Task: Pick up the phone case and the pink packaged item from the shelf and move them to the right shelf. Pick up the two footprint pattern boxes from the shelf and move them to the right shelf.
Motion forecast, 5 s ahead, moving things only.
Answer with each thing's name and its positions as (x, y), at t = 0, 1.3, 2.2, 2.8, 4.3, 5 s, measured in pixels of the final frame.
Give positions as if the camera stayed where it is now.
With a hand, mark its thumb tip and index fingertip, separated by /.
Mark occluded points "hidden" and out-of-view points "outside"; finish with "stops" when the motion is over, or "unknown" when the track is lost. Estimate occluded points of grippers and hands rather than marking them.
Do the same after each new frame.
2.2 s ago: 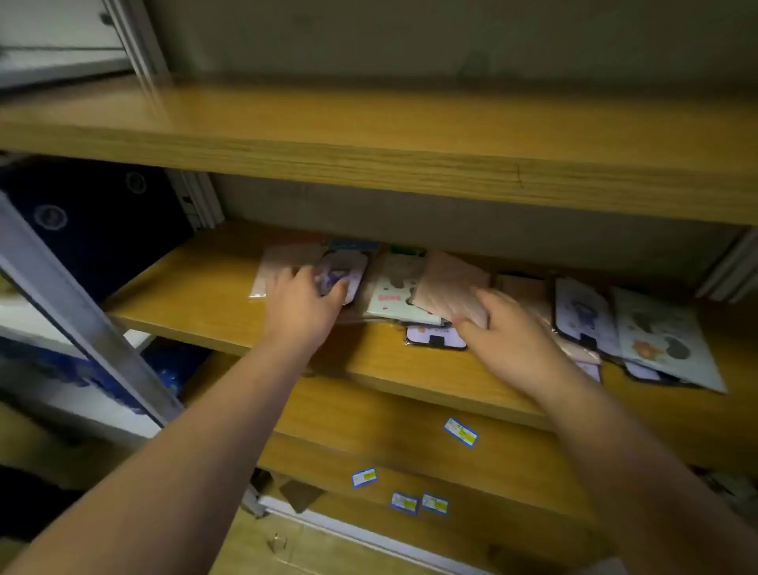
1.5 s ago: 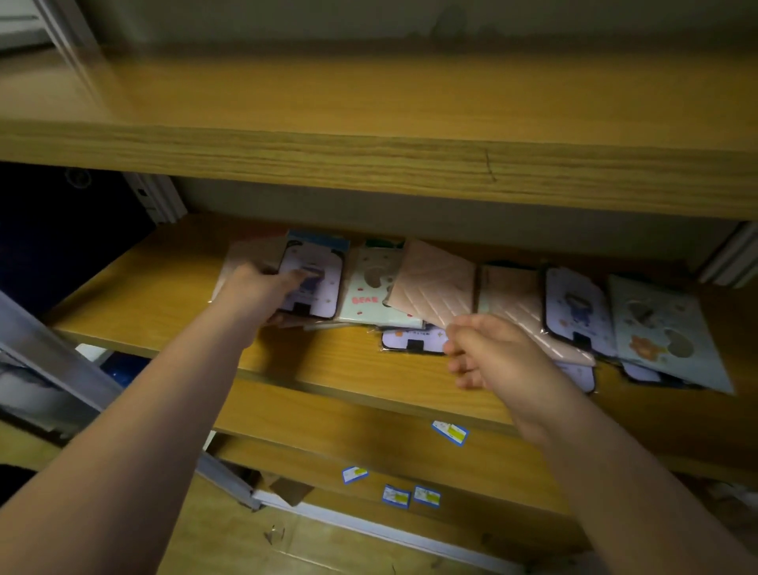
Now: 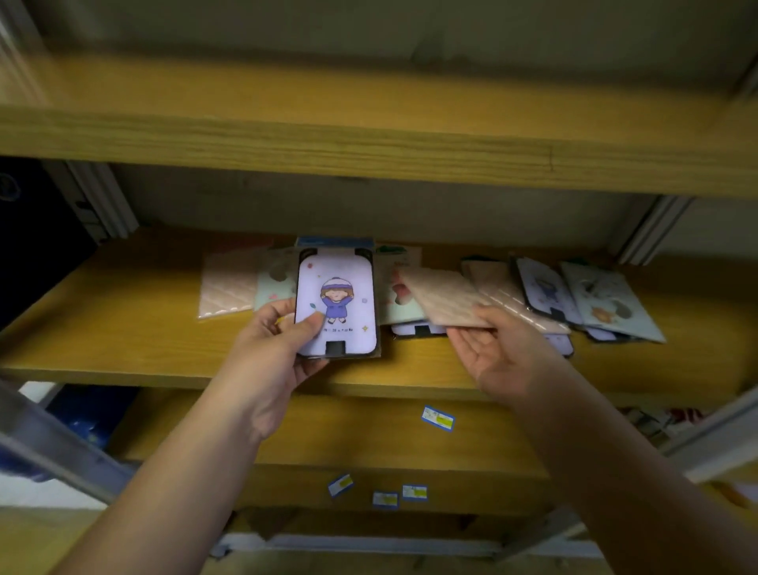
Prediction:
purple cartoon phone case: (336, 299) outside outside outside outside hidden
pink quilted packet: (448, 296) outside outside outside outside hidden
left hand: (321, 314)/(312, 302) outside outside outside outside outside
right hand: (466, 309)/(460, 308) outside outside outside outside outside

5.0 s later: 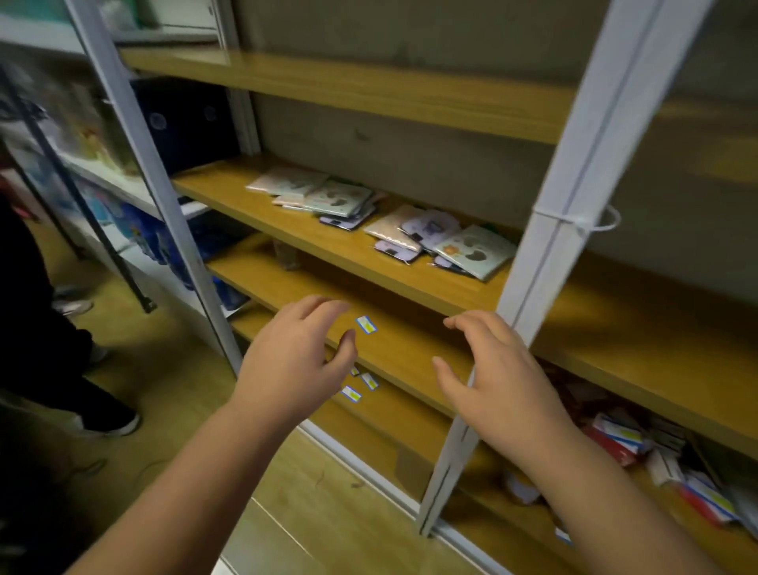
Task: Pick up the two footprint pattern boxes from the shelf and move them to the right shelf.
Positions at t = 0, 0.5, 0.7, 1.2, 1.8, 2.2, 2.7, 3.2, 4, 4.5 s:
"Happy Day" footprint box: (298, 184) (298, 184) (298, 184) (298, 184) (304, 180) (295, 178) (278, 179) (273, 179) (319, 238) (426, 342)
"Bear" footprint box: (338, 197) (338, 197) (338, 197) (338, 197) (338, 197) (338, 197) (342, 198) (345, 194) (390, 270) (588, 440)
left hand: (351, 332)/(348, 305) (286, 256)/(279, 233) (271, 237)/(263, 216) (282, 198)/(270, 185) (308, 185)/(290, 175) (292, 174)/(287, 167) (267, 175)/(266, 173) (261, 177)/(262, 171) (303, 229)/(300, 229) (397, 318)/(397, 322)
right hand: (433, 359)/(440, 318) (361, 278)/(369, 249) (345, 244)/(351, 224) (341, 219)/(350, 203) (326, 208)/(339, 196) (335, 207)/(352, 201) (330, 198)/(360, 210) (354, 189)/(359, 196) (410, 282)/(403, 279) (645, 493)/(616, 472)

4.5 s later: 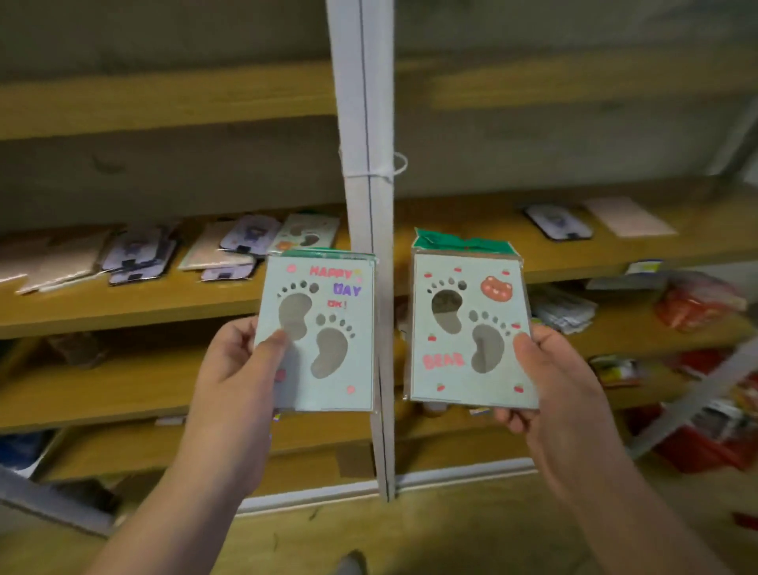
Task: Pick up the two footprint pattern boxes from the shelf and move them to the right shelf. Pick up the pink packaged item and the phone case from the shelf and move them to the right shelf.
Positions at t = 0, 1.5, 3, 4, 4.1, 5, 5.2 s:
"Happy Day" footprint box: (317, 332) (669, 218) hidden hidden hidden hidden hidden
"Bear" footprint box: (469, 326) outside (749, 193) outside outside hidden hidden
left hand: (278, 328)/(280, 331) (662, 212)/(655, 208) (705, 203)/(708, 200) (645, 230)/(621, 219) (622, 243)/(595, 232) (219, 362)/(188, 342) (153, 341)/(124, 323)
right hand: (514, 336)/(494, 335) outside outside/(750, 199) (675, 231)/(664, 217) (649, 240)/(639, 224) (336, 343)/(320, 312) (264, 328)/(247, 298)

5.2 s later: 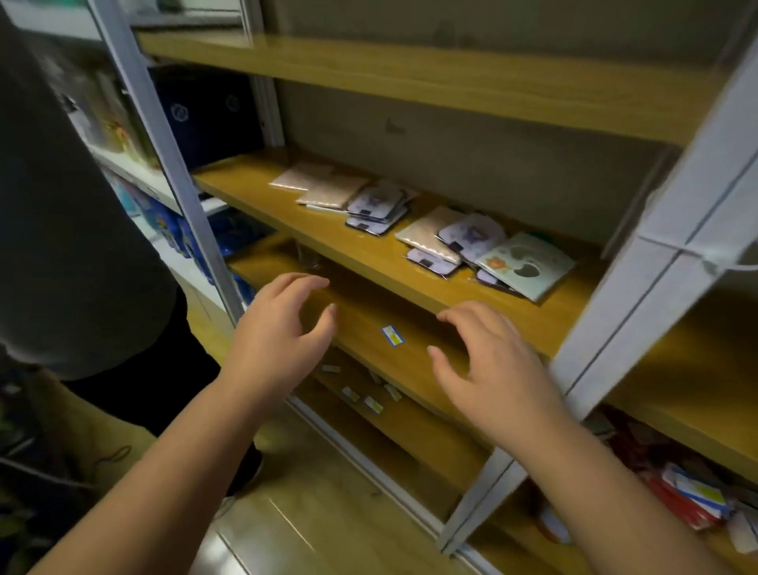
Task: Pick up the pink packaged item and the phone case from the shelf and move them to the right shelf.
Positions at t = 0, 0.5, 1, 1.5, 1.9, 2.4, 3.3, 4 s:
pink quilted packet: (302, 177) (302, 177) (302, 177) (307, 174) (312, 179) (306, 176) (292, 169) (329, 216)
purple cartoon phone case: (377, 200) (377, 200) (377, 200) (377, 200) (377, 200) (374, 199) (377, 205) (417, 254)
left hand: (339, 299)/(330, 270) (301, 222)/(294, 202) (293, 182)/(285, 165) (311, 178)/(295, 170) (311, 185)/(303, 181) (310, 186)/(302, 186) (286, 166)/(283, 162) (320, 213)/(324, 205)
right hand: (428, 346)/(431, 306) (373, 249)/(380, 229) (332, 211)/(343, 201) (328, 199)/(340, 192) (337, 200)/(347, 191) (344, 203)/(358, 193) (375, 190)/(375, 194) (429, 245)/(425, 244)

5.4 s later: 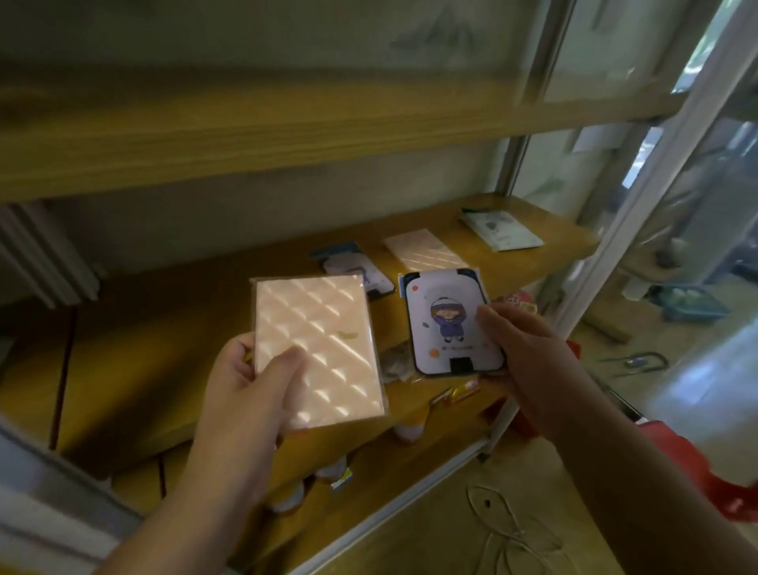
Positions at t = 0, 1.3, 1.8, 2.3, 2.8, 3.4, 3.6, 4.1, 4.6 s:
pink quilted packet: (317, 351) (416, 255) (429, 246) (431, 248) (431, 248) hidden hidden hidden hidden
purple cartoon phone case: (450, 321) hidden (349, 270) (349, 270) (349, 270) (349, 270) hidden hidden hidden
left hand: (296, 343)/(282, 327) (410, 253)/(388, 250) (424, 239)/(404, 246) (426, 252)/(406, 235) (325, 346)/(279, 318) outside unknown
right hand: (478, 308)/(462, 312) (483, 264)/(473, 242) (524, 272)/(512, 250) (484, 264)/(469, 243) (377, 308)/(355, 280) outside outside outside outside

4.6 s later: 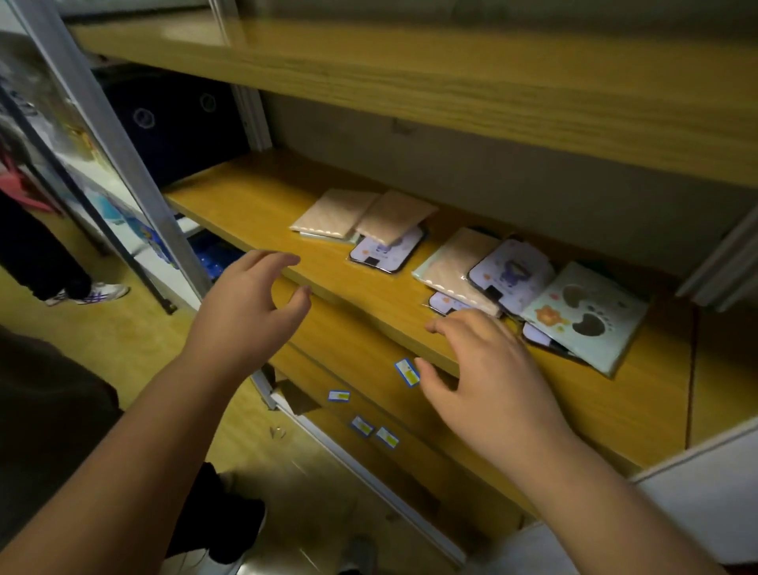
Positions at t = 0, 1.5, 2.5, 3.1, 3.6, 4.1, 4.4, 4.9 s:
pink quilted packet: (334, 212) (328, 204) (322, 202) (311, 196) (345, 249) (465, 427) outside outside
purple cartoon phone case: (387, 249) (375, 245) (384, 246) (398, 246) (440, 275) outside outside hidden
left hand: (310, 281)/(296, 249) (310, 196)/(307, 197) (301, 194)/(302, 195) (288, 193)/(294, 195) (314, 242)/(321, 240) (420, 426)/(427, 429) outside outside
right hand: (417, 357)/(420, 316) (342, 248)/(408, 225) (350, 274)/(412, 252) (396, 234)/(403, 242) (463, 279)/(451, 274) outside unknown

